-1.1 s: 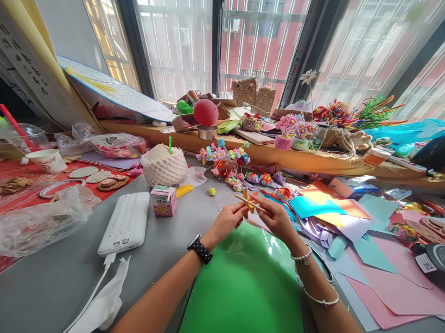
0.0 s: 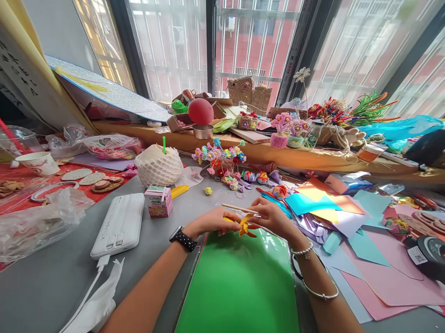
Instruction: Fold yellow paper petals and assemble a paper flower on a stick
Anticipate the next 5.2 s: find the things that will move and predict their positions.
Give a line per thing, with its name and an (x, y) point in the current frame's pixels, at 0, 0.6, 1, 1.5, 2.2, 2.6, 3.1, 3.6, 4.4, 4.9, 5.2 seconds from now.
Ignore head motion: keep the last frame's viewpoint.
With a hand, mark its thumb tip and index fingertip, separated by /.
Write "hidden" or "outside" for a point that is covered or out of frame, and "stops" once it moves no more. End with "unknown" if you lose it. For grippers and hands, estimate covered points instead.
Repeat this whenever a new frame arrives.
yellow and orange paper flower: (244, 226) (241, 199) (237, 196) (239, 200) (240, 203) (241, 203) (249, 207) (247, 206) stops
thin wooden stick: (240, 209) (243, 204) (239, 209) (251, 201) (243, 197) (250, 195) (258, 192) (258, 192) (257, 187) (251, 192) (250, 192)
left hand: (242, 227)/(243, 230) (247, 206)/(242, 191) (246, 209)/(242, 196) (246, 212)/(245, 203) (247, 215)/(248, 202) (250, 216)/(248, 205) (253, 217)/(245, 206) (252, 216)/(244, 209) (249, 213)/(241, 208) (249, 212)/(243, 212) (248, 210)/(241, 213)
right hand: (249, 219)/(243, 213) (253, 204)/(250, 203) (251, 209)/(244, 203) (255, 205)/(251, 203) (243, 211)/(243, 207) (244, 210)/(249, 212) (250, 212)/(255, 213) (250, 211)/(255, 213) (250, 207)/(253, 210) (263, 200)/(253, 208) (261, 203)/(256, 202)

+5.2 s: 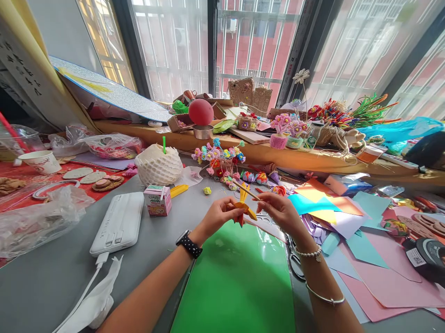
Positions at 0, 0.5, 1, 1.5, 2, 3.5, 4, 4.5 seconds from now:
yellow and orange paper flower: (243, 207) (246, 212) (244, 210) (243, 209) (247, 209) (244, 220) (243, 211) (240, 213)
thin wooden stick: (248, 192) (237, 209) (236, 207) (238, 203) (240, 204) (241, 213) (239, 211) (237, 213)
left hand: (246, 211)/(239, 213) (248, 216)/(242, 216) (248, 215)/(242, 216) (246, 210)/(244, 207) (233, 198)/(229, 191) (241, 217)/(240, 218) (239, 213)/(241, 214) (239, 214)/(241, 215)
right hand: (259, 204)/(254, 203) (249, 214)/(250, 208) (246, 211)/(247, 212) (247, 207)/(249, 210) (248, 208)/(250, 211) (245, 217)/(244, 218) stops

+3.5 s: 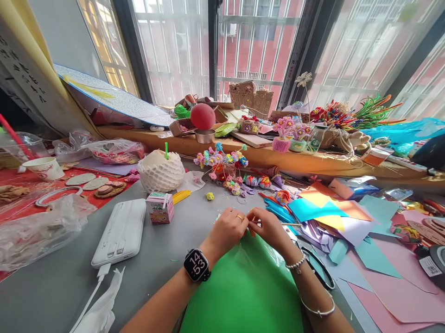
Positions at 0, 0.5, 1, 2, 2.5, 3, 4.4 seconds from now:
yellow and orange paper flower: (248, 227) (247, 217) (244, 219) (243, 222) (247, 223) (249, 214) (238, 216)
thin wooden stick: (245, 219) (243, 217) (241, 219) (240, 219) (240, 220) (238, 215) (231, 231)
left hand: (245, 224)/(244, 224) (243, 220)/(245, 221) (243, 221)/(245, 221) (245, 223)/(243, 226) (242, 223)/(247, 224) (232, 198)/(232, 191) (242, 215)/(246, 210)
right hand: (249, 223)/(248, 224) (247, 220)/(247, 223) (246, 222)/(246, 224) (243, 221)/(245, 224) (244, 221)/(252, 225) (248, 215)/(256, 229) (241, 229)/(247, 229)

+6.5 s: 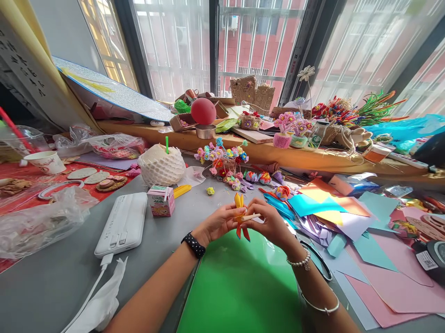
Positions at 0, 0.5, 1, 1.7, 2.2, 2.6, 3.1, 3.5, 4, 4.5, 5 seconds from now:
yellow and orange paper flower: (241, 216) (241, 217) (241, 217) (242, 216) (236, 201) (240, 201) (244, 211) (244, 210) (241, 201) (246, 203) (241, 216)
thin wooden stick: (248, 217) (250, 220) (251, 216) (247, 212) (263, 199) (251, 203) (253, 199) (252, 202) (269, 196) (265, 200) (254, 210)
left hand: (246, 211)/(248, 208) (246, 212)/(248, 210) (246, 212)/(249, 208) (246, 213)/(249, 207) (239, 200)/(235, 195) (244, 204)/(242, 197) (245, 211)/(252, 206) (245, 212)/(251, 208) (244, 205)/(244, 200) (246, 205)/(247, 198) (247, 217)/(253, 216)
right hand: (242, 225)/(247, 223) (242, 222)/(248, 225) (242, 224)/(247, 224) (242, 223)/(243, 221) (254, 203)/(253, 207) (246, 207)/(244, 215) (251, 206)/(248, 205) (251, 207)/(250, 208) (260, 200)/(256, 201) (259, 202)/(258, 199) (255, 210)/(254, 213)

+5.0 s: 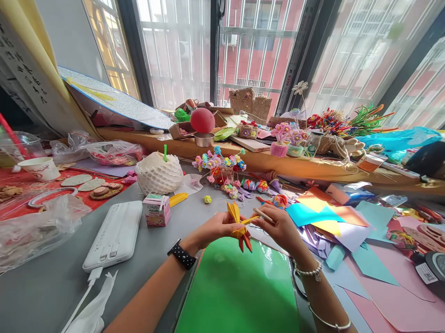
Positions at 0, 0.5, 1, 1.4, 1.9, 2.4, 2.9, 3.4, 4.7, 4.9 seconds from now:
yellow and orange paper flower: (238, 227) (238, 218) (245, 204) (243, 210) (241, 226) (243, 223) (245, 222) (243, 219) (243, 231) (243, 233)
thin wooden stick: (251, 220) (254, 218) (263, 209) (267, 207) (253, 217) (249, 215) (260, 213) (258, 212) (252, 203) (252, 206)
left hand: (245, 227)/(250, 226) (238, 211)/(244, 217) (246, 225)/(240, 203) (245, 219)/(245, 213) (245, 220)/(248, 232) (245, 222)/(245, 220) (246, 225)/(249, 220) (245, 219)/(244, 216) (247, 226)/(243, 223) (247, 227)/(243, 224)
right hand: (252, 220)/(251, 223) (252, 219)/(249, 218) (254, 211)/(252, 212) (251, 212)/(249, 218) (251, 219)/(249, 217) (245, 220)/(244, 219) (251, 218)/(248, 215) (250, 216)/(247, 213) (246, 220)/(252, 219) (246, 221)/(251, 220)

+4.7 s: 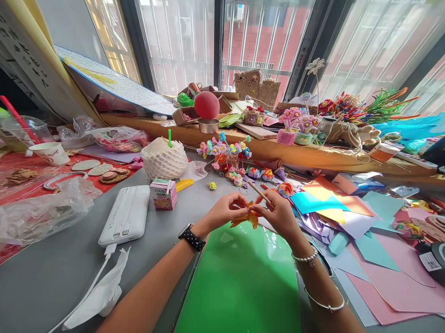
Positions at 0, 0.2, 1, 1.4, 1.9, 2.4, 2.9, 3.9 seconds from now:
yellow and orange paper flower: (248, 216) (247, 217) (247, 221) (246, 220) (244, 227) (244, 223) (244, 221) (243, 217)
thin wooden stick: (257, 190) (257, 193) (255, 198) (252, 199) (250, 197) (252, 198) (250, 199) (241, 198)
right hand: (251, 205)/(256, 205) (250, 207)/(255, 206) (249, 211)/(254, 211) (249, 210)/(256, 211) (249, 214)/(254, 216) (251, 213)/(252, 215) stops

